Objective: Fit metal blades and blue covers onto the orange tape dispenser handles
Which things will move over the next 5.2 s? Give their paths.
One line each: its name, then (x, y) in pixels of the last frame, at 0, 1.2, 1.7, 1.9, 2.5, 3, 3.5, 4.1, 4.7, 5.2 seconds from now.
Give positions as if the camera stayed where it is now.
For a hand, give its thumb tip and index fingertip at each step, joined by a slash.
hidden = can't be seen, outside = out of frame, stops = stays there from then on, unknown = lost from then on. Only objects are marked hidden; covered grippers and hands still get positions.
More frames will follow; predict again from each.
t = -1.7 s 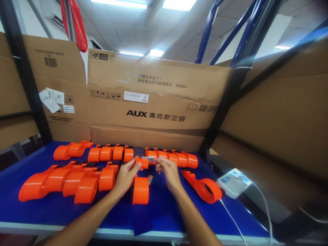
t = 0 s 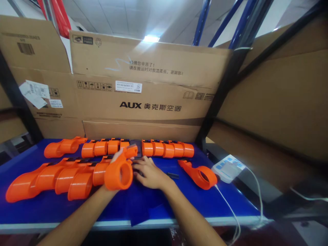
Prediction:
orange tape dispenser: hidden (140, 192) (138, 188) (143, 185) (140, 182) (135, 181) (133, 184) (135, 182) (136, 178) (136, 178)
black plastic blade guard: hidden hidden (144, 144) (155, 140) (139, 154) (136, 153) (137, 155) (135, 154) stops

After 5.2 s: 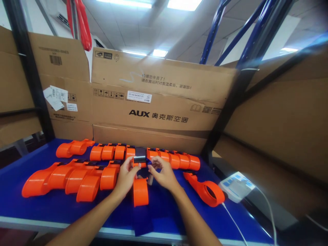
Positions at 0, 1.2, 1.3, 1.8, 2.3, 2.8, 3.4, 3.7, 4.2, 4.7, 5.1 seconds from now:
orange tape dispenser: (140, 187) (140, 187) (140, 190) (140, 197) (139, 192) (143, 194) (146, 196) (147, 194) (152, 176) (152, 174) (148, 173)
translucent blue cover: (149, 163) (147, 163) (148, 163) (143, 166) (138, 163) (138, 162) (139, 164) (139, 163) (138, 163) (139, 163) hidden
left hand: (141, 163)/(138, 157) (143, 164)/(140, 155) (144, 165)/(140, 154) (149, 170)/(150, 161) (141, 163)/(144, 160) (139, 163)/(144, 159) (141, 164)/(149, 162) (139, 163)/(147, 160) (142, 164)/(138, 156) (143, 165)/(138, 157) (142, 166)/(137, 153)
right hand: (149, 165)/(149, 164) (151, 164)/(153, 166) (154, 160)/(151, 157) (148, 163)/(148, 159) (152, 163)/(157, 171) (158, 180)/(162, 182) (158, 158)/(157, 164) (154, 160)/(151, 164) (155, 162)/(155, 156) (152, 165)/(152, 157) (149, 171)/(148, 159)

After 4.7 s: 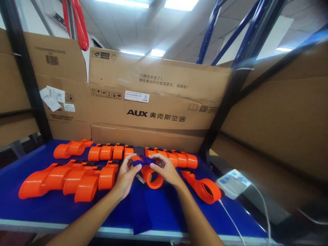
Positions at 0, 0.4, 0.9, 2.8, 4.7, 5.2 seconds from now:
orange tape dispenser: (151, 174) (147, 173) (134, 163) (140, 167) (88, 149) (88, 149)
translucent blue cover: (148, 161) (149, 164) (147, 167) (146, 147) hidden hidden
left hand: (141, 165)/(136, 156) (140, 166)/(135, 152) (140, 163)/(134, 154) (137, 177)/(142, 155) (80, 151)/(83, 143) (85, 147)/(85, 137)
right hand: (150, 164)/(150, 157) (148, 170)/(147, 158) (143, 175)/(146, 156) (160, 151)/(149, 163) (162, 151)/(150, 160) (162, 151)/(149, 160)

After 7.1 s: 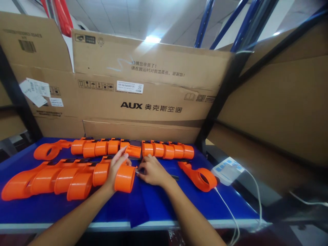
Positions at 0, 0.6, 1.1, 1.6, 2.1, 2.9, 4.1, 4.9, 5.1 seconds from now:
orange tape dispenser: (126, 174) (131, 176) (131, 176) (138, 177) (135, 179) (134, 184) (134, 183) (138, 185) (139, 185)
metal blade: (138, 172) (146, 151) (146, 152) (141, 150) (138, 153) (140, 154) (141, 154) hidden hidden
black plastic blade guard: (174, 178) (174, 178) (174, 178) (174, 178) (174, 178) hidden hidden (141, 156) (140, 157)
left hand: (128, 154)/(128, 147) (132, 154)/(130, 148) (132, 154)/(133, 149) (136, 158)/(132, 149) (137, 157)/(135, 150) (137, 159)/(136, 152) (137, 159)/(135, 152) (139, 161)/(137, 153) (139, 163)/(138, 154)
right hand: (138, 174)/(139, 170) (150, 148)/(150, 150) (150, 149)/(148, 151) (148, 149)/(144, 159) (148, 151)/(140, 154) (162, 155)/(164, 162) (149, 169)/(152, 168) (145, 159)/(142, 154) (145, 161)/(142, 153)

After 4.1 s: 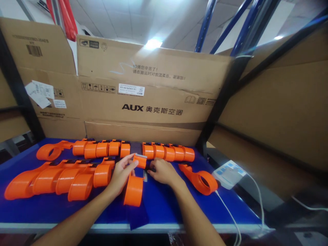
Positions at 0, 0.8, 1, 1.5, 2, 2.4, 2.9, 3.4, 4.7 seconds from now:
orange tape dispenser: (134, 185) (138, 186) (139, 187) (136, 187) (136, 187) (137, 185) (137, 185) (137, 186) (135, 198)
black plastic blade guard: hidden (142, 158) (140, 159) (138, 158) (137, 158) (135, 157) (135, 157) (136, 158) hidden
translucent blue cover: hidden hidden hidden hidden (148, 162) (146, 157) (145, 162) (144, 163) (138, 165)
left hand: (137, 161)/(136, 154) (139, 163)/(137, 154) (140, 165)/(138, 156) (138, 165)/(138, 157) (139, 163)/(137, 157) (138, 161)/(136, 156) (138, 161)/(135, 155) (138, 162)/(136, 155) (143, 167)/(144, 159)
right hand: (150, 171)/(152, 170) (146, 161)/(143, 156) (145, 162)/(142, 154) (161, 176)/(162, 175) (151, 158)/(153, 157) (147, 161)/(148, 158) (146, 164)/(148, 166) (145, 163)/(148, 167) (142, 160)/(144, 160)

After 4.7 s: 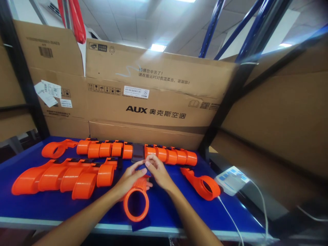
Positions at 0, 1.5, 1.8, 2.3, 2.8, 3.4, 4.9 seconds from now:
orange tape dispenser: (137, 199) (138, 187) (146, 187) (138, 188) (142, 188) (147, 176) (132, 162)
translucent blue cover: (141, 166) (130, 158) (136, 161) (133, 158) (134, 159) (135, 160) hidden
translucent blue cover: hidden hidden (150, 163) (146, 162) (146, 156) (147, 161) (145, 169)
left hand: (146, 169)/(147, 160) (131, 159)/(136, 153) (138, 162)/(140, 155) (136, 159)/(142, 157) (137, 161)/(140, 155) (139, 163)/(134, 154) (137, 162)/(132, 152)
right hand: (145, 161)/(147, 162) (150, 164)/(152, 168) (153, 155)/(157, 161) (146, 163)/(147, 166) (147, 162)/(150, 163) (148, 163)/(148, 157) (143, 176)/(144, 157)

